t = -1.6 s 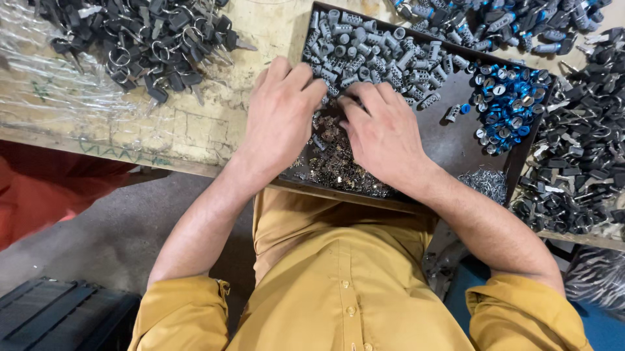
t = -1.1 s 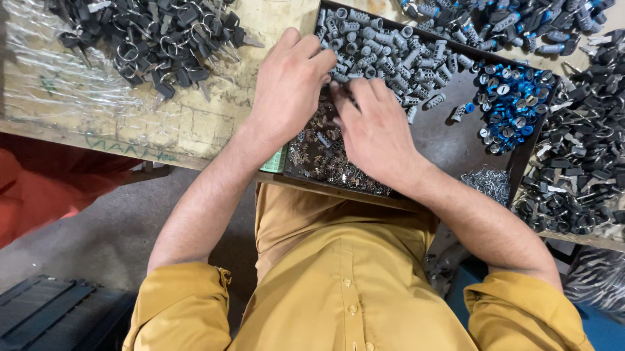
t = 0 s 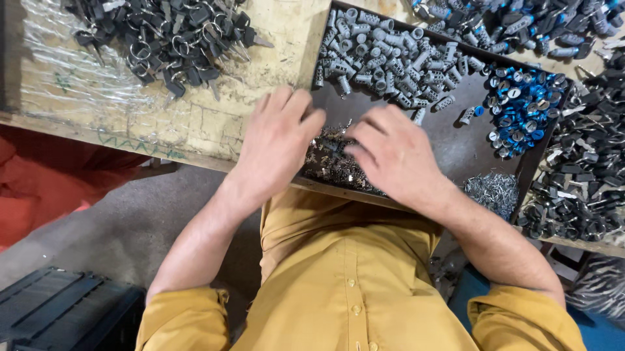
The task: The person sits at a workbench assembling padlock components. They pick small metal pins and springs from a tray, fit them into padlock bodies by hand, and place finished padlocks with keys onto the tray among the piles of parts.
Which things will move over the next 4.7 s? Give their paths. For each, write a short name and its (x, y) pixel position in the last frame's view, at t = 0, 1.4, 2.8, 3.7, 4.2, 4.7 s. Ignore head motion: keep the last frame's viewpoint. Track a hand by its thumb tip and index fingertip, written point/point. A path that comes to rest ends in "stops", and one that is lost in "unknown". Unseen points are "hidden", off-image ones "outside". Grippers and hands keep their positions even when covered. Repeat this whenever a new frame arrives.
left hand: (308, 131)/(315, 122) (317, 89)/(324, 76) (246, 115)/(248, 105) (248, 116)/(250, 108) (248, 116)/(249, 108) (259, 122)/(261, 110)
right hand: (348, 151)/(351, 135) (357, 156)/(348, 135) (323, 176)/(299, 164) (352, 184)/(330, 176) (331, 189)/(307, 173) (380, 146)/(351, 125)

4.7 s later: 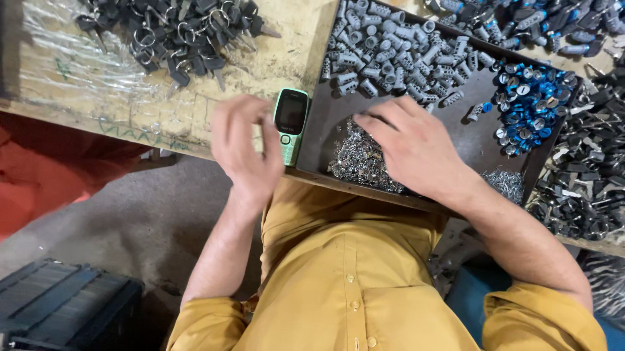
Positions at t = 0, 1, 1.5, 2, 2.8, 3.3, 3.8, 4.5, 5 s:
left hand: (264, 112)/(268, 100) (358, 152)/(375, 124) (405, 183)/(416, 166) (398, 190)/(397, 185) (355, 159)/(374, 131) (332, 174)/(353, 138) (386, 157)/(398, 131) (386, 170)/(413, 148) (410, 237)/(412, 230)
right hand: (387, 140)/(359, 118) (453, 156)/(448, 136) (486, 155)/(484, 151) (488, 166)/(490, 158) (400, 185)/(407, 162) (400, 181)/(400, 173) (418, 181)/(420, 173) (436, 184)/(445, 178) (418, 238)/(425, 234)

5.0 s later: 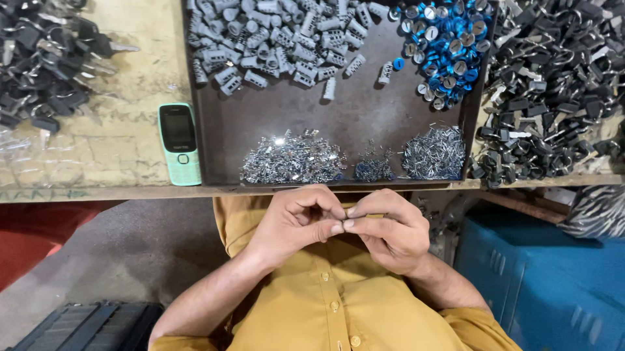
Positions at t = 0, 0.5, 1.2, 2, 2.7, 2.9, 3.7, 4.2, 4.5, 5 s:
left hand: (338, 227)/(341, 218) (348, 219)/(346, 213) (322, 189)/(315, 188) (323, 187)/(318, 186) (322, 187)/(316, 185) (325, 188)/(319, 185) (355, 184)/(356, 183) (356, 177)/(353, 182) (354, 178)/(352, 179) (348, 179)/(346, 180)
right hand: (347, 226)/(350, 221) (355, 214)/(362, 213) (396, 128)/(400, 122) (409, 123)/(410, 116) (387, 114)/(387, 110) (393, 113)/(398, 107) (364, 178)/(372, 175) (370, 177)/(372, 170) (398, 158)/(404, 143) (456, 166)/(458, 155)

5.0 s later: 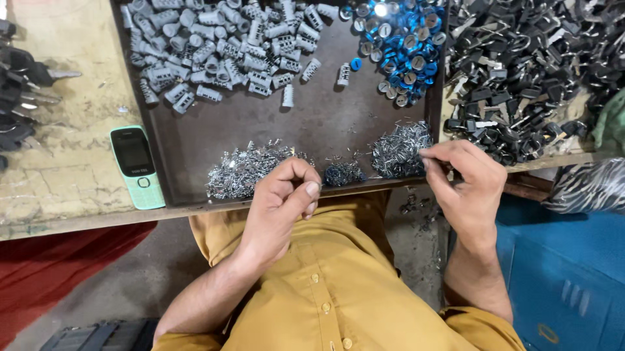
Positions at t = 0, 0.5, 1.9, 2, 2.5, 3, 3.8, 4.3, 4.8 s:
grey lock cylinder: (287, 97) (287, 97) (287, 97) (287, 97) (310, 179) (315, 192) (315, 185) (296, 188) (296, 186)
blue lock cap: (355, 64) (355, 64) (355, 64) (355, 64) (355, 64) (355, 64) (355, 64) (355, 64) (363, 104)
left hand: (316, 187)/(315, 188) (326, 193)/(321, 194) (310, 183)/(308, 187) (301, 180)/(298, 187) (288, 186)/(287, 190) (296, 194)/(291, 197) (304, 191)/(299, 191) (291, 190)/(284, 185) (292, 190)/(288, 180)
right hand: (428, 161)/(428, 151) (439, 149)/(432, 159) (342, 134)/(346, 121) (318, 113)/(313, 94) (307, 183)/(309, 159) (321, 187)/(303, 177) (320, 183)/(314, 170) (319, 190)/(318, 165) (365, 111)/(367, 93)

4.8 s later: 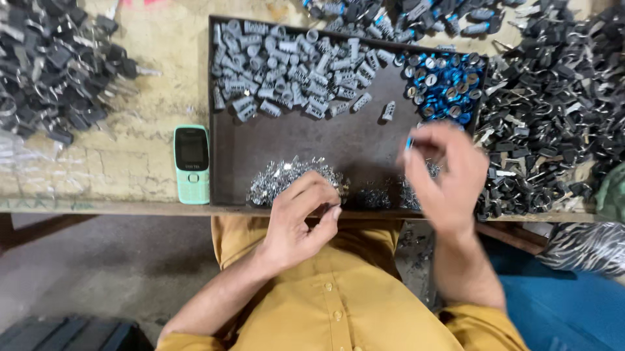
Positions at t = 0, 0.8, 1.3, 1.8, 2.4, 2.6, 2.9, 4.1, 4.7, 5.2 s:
grey lock cylinder: (337, 208) (337, 206) (348, 205) (357, 205) (361, 197) (356, 206) (357, 210) (347, 213) (349, 213) (352, 220)
blue lock cap: (408, 144) (341, 205) (354, 206) (367, 206) (372, 200) (366, 209) (366, 212) hidden (355, 216) (358, 223)
black-headed keys on a ring: hidden hidden hidden (482, 175) (429, 200) (398, 213) (402, 220) (364, 218) (381, 215) (380, 221)
left hand: (335, 211)/(335, 201) (338, 215)/(326, 165) (356, 216)/(364, 202) (369, 211)/(365, 197) (369, 203)/(374, 192) (362, 209)/(369, 197) (359, 212)/(370, 199) (350, 216)/(357, 206) (344, 210)/(357, 210) (349, 218)/(360, 217)
right hand: (409, 151)/(415, 136) (344, 247)/(347, 202) (355, 211)/(360, 201) (478, 184)/(491, 165) (429, 201)/(431, 187) (390, 212)/(400, 200) (393, 217)/(404, 208) (365, 212)/(349, 185) (348, 219)/(362, 201) (334, 238)/(365, 212)

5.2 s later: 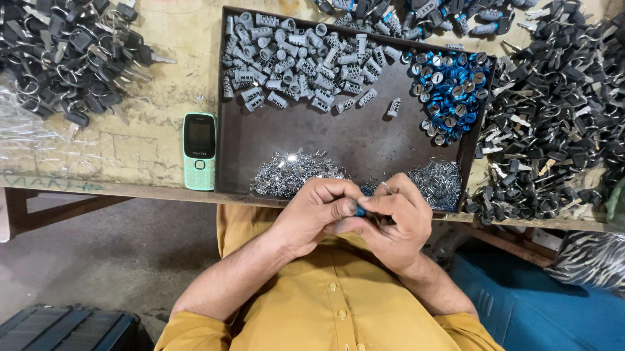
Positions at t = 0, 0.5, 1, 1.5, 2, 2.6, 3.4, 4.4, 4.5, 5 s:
grey lock cylinder: (354, 210) (334, 200) (347, 178) (325, 177) (330, 197) (332, 198) (340, 211) hidden hidden (336, 125)
blue lock cap: (359, 211) (345, 205) (357, 178) (334, 175) (336, 197) (342, 198) (346, 212) (354, 158) (355, 153) (344, 121)
black-headed keys on a ring: (381, 210) (357, 203) (368, 181) (355, 175) (352, 196) (356, 197) (372, 215) (347, 201) (349, 187) (360, 119)
left hand: (350, 206)/(362, 207) (346, 208)/(345, 197) (339, 214)/(327, 180) (319, 193)/(306, 167) (331, 204)/(323, 192) (338, 206)/(338, 182) (336, 206)/(350, 207) (327, 210)/(338, 185) (318, 192)/(304, 161) (285, 175)/(279, 168)
right hand: (335, 225)/(367, 200) (365, 210)/(362, 187) (366, 178)/(355, 154) (346, 174)/(345, 150) (356, 189)/(347, 167) (362, 190)/(362, 169) (335, 219)/(350, 197) (347, 207)/(331, 166) (359, 157)/(352, 136) (341, 161)/(325, 153)

